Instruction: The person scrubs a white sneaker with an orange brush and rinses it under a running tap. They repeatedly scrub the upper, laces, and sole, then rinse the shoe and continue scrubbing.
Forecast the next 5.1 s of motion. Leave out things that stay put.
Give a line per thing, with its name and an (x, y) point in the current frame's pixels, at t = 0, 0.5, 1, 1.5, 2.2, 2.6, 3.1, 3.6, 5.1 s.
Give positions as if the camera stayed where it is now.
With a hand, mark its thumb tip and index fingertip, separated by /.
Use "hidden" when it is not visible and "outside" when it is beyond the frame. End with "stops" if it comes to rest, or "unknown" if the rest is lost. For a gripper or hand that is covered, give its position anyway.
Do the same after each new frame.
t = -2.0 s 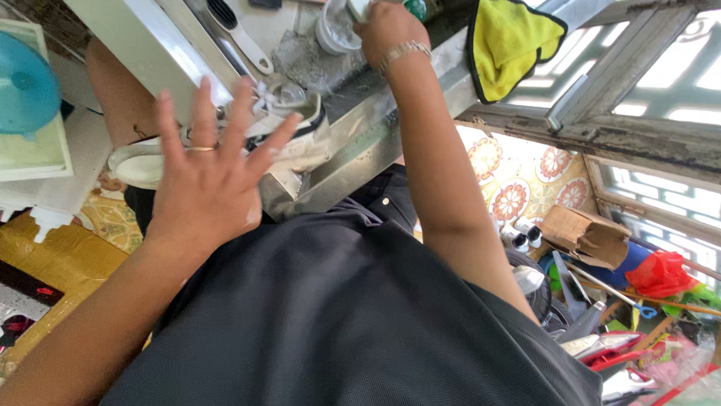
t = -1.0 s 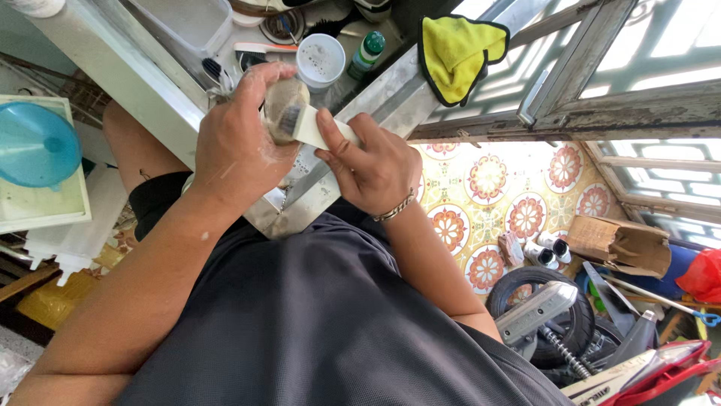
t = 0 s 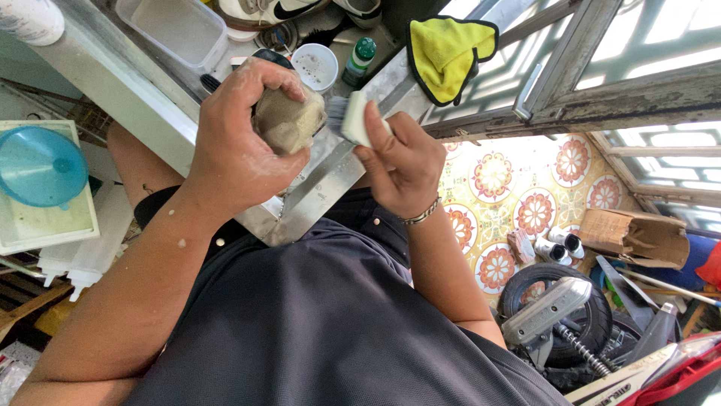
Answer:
white sneaker with dark stripes: (287, 115) (254, 98) (259, 126) (238, 168) (232, 176) (205, 155) (161, 120) (152, 104) (237, 146)
white brush with blue-grey bristles: (356, 120) (333, 130) (354, 111) (319, 95) (327, 124) (277, 70) (222, 96) stops
orange scrub brush: (241, 62) (241, 62) (241, 62) (241, 62) (241, 62) (241, 62) (245, 69) (237, 39) (239, 143)
left hand: (314, 139)/(289, 98) (317, 131)/(301, 98) (268, 178)/(249, 135) (180, 228)/(190, 218) (201, 179)/(221, 173) (179, 169)/(203, 153) (103, 134)/(150, 112) (85, 115)/(146, 98) (192, 155)/(236, 126)
right hand: (359, 144)/(367, 102) (340, 156)/(336, 118) (353, 133)/(362, 96) (297, 125)/(311, 115) (293, 154)/(311, 125) (281, 95)/(286, 87) (259, 77)/(255, 59) (244, 59)/(250, 31) (261, 161)/(240, 123)

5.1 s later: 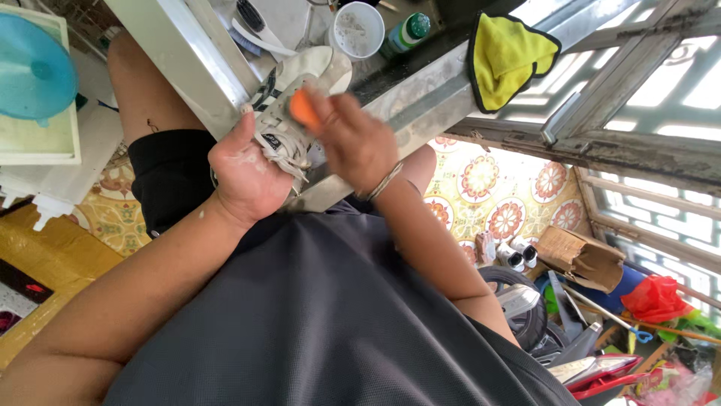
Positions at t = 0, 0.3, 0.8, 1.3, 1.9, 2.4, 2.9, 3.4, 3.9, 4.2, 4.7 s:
white sneaker with dark stripes: (291, 107) (298, 108) (300, 113) (302, 113) (303, 113) (301, 109) (297, 106) (297, 104) (299, 95) (303, 95) (302, 87)
orange scrub brush: (306, 109) (306, 126) (336, 109) (347, 113) (331, 138) (306, 165) (344, 108) (295, 182) (346, 111) (352, 113) (293, 182)
left hand: (244, 107)/(293, 83) (250, 109)/(295, 85) (246, 106)/(309, 88) (240, 109)/(307, 89) (228, 108)/(311, 89) (219, 97)/(303, 81) (205, 95)/(301, 82) (202, 91)/(297, 84) (181, 87)/(300, 73) (187, 71)/(313, 70) (176, 74)/(281, 44)
right hand: (311, 129)/(307, 84) (319, 141)/(311, 100) (342, 124)/(341, 84) (344, 131)/(340, 93) (334, 147)/(329, 119) (322, 162)/(314, 138) (337, 126)/(332, 106) (306, 173)/(296, 155) (345, 130)/(334, 104) (347, 132)/(333, 107) (307, 166)/(291, 154)

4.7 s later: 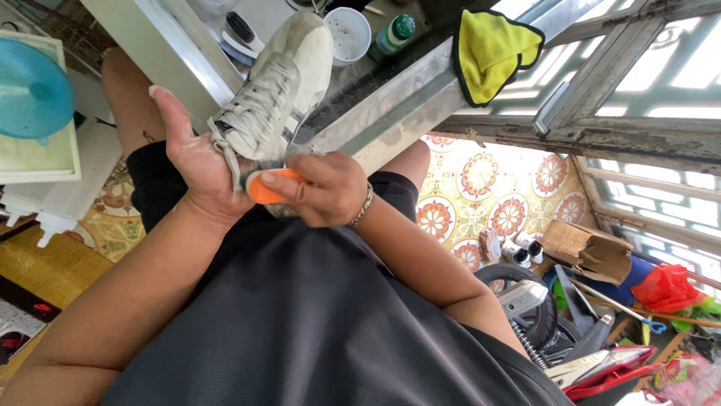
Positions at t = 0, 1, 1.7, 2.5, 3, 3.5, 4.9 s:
white sneaker with dark stripes: (276, 92) (296, 114) (293, 124) (290, 121) (294, 118) (289, 114) (278, 141)
orange scrub brush: (274, 186) (307, 136) (349, 110) (309, 147) (359, 93) (286, 163) (313, 101)
left hand: (146, 86)/(254, 53) (198, 102)/(293, 83) (238, 117)/(316, 105) (235, 110)/(315, 95) (210, 104)/(301, 81) (219, 95)/(312, 98) (323, 207)/(317, 156)
right hand: (291, 170)/(272, 159) (324, 153)/(314, 123) (344, 128)/(345, 91) (325, 153)/(324, 118) (350, 123)/(352, 94) (315, 174)/(296, 144) (322, 131)/(312, 112)

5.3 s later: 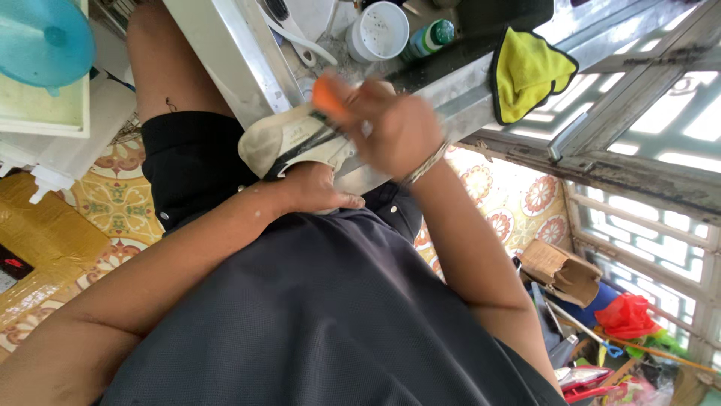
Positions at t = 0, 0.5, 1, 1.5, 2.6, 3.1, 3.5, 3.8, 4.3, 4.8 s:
white sneaker with dark stripes: (306, 135) (308, 135) (317, 124) (312, 129) (307, 129) (303, 125) (302, 130) (302, 127) (303, 107) (296, 85)
orange scrub brush: (331, 99) (318, 109) (294, 148) (347, 121) (356, 99) (358, 103) (384, 75) (375, 78) (405, 19) (365, 38)
left hand: (355, 206)/(328, 189) (360, 204)/(329, 196) (364, 201)/(356, 173) (349, 203)/(332, 186) (350, 204)/(325, 188) (354, 200)/(339, 187) (353, 200)/(328, 176) (353, 197)/(336, 175) (337, 168)/(349, 128) (227, 70)/(290, 75)
right hand: (340, 130)/(332, 90) (320, 130)/(306, 91) (323, 148)/(301, 116) (350, 139)/(329, 110) (362, 119)/(358, 89) (362, 113)/(365, 75) (371, 99)/(373, 57) (368, 97)/(372, 53) (399, 37)/outside (367, 36)/(369, 35)

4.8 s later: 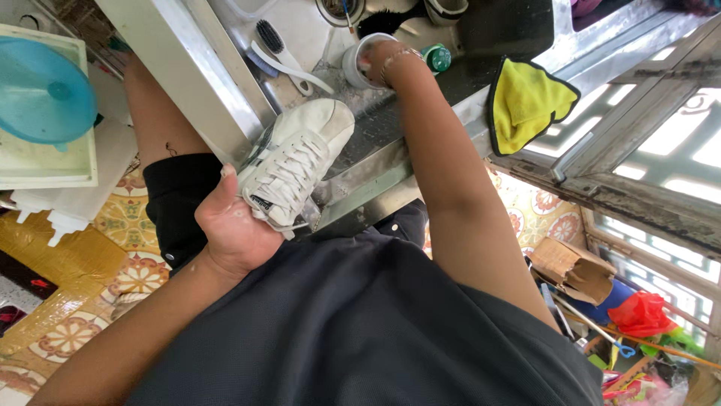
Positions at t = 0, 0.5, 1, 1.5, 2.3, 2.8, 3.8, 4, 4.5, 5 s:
white sneaker with dark stripes: (295, 160) (305, 192) (306, 200) (312, 202) (358, 215) stops
orange scrub brush: (366, 64) (397, 146) (364, 185) (405, 155) (407, 177) (378, 208) (398, 189) (371, 219) (349, 243) (383, 207)
left hand: (226, 163)/(289, 144) (314, 209)/(329, 178) (320, 220)/(333, 190) (325, 230)/(336, 193) (291, 214)/(360, 175) (282, 212)/(353, 165) (282, 216)/(356, 174) (279, 216)/(351, 168) stops
right hand: (368, 64)/(370, 60) (389, 169)/(405, 129) (368, 204)/(383, 181) (402, 170)/(419, 143) (389, 195)/(415, 166) (372, 221)/(393, 194) (386, 204)/(403, 178) (367, 230)/(382, 205) (377, 236)/(368, 226) (384, 217)/(392, 190)

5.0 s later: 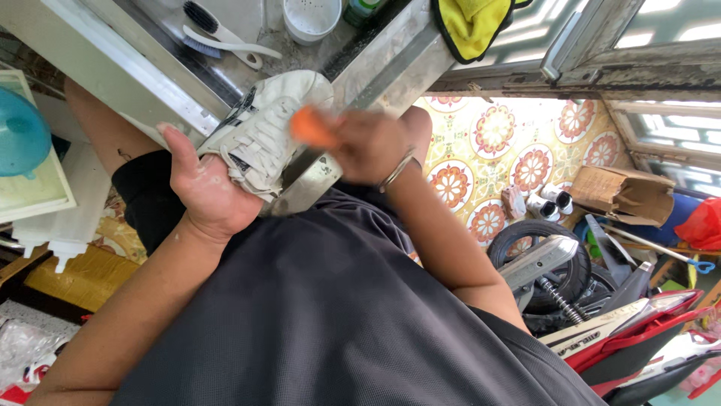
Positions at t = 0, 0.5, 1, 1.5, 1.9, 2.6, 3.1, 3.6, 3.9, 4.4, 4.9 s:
white sneaker with dark stripes: (268, 130) (269, 131) (275, 124) (257, 133) (249, 119) (241, 116) (234, 124) (229, 127) (244, 126) (254, 144) (248, 143)
orange scrub brush: (313, 127) (312, 116) (260, 185) (304, 106) (277, 155) (332, 67) (309, 4) outside (324, 68) (333, 88) (368, 78)
left hand: (160, 124)/(261, 87) (156, 127)/(260, 87) (137, 120)/(252, 85) (124, 122)/(262, 87) (156, 128)/(226, 90) (247, 118)/(265, 98) (225, 127)/(241, 103) (200, 145)/(223, 112) (247, 136)/(249, 109) (260, 156)/(260, 134) (248, 155)/(252, 128)
right hand: (322, 140)/(312, 103) (313, 140)/(293, 110) (296, 183)/(270, 162) (304, 122)/(306, 71) (268, 177)/(275, 155) (299, 95)/(310, 84) (319, 11)/outside (325, 19)/outside (336, 55)/(347, 58) (351, 58)/(358, 68) (388, 47)/(391, 62)

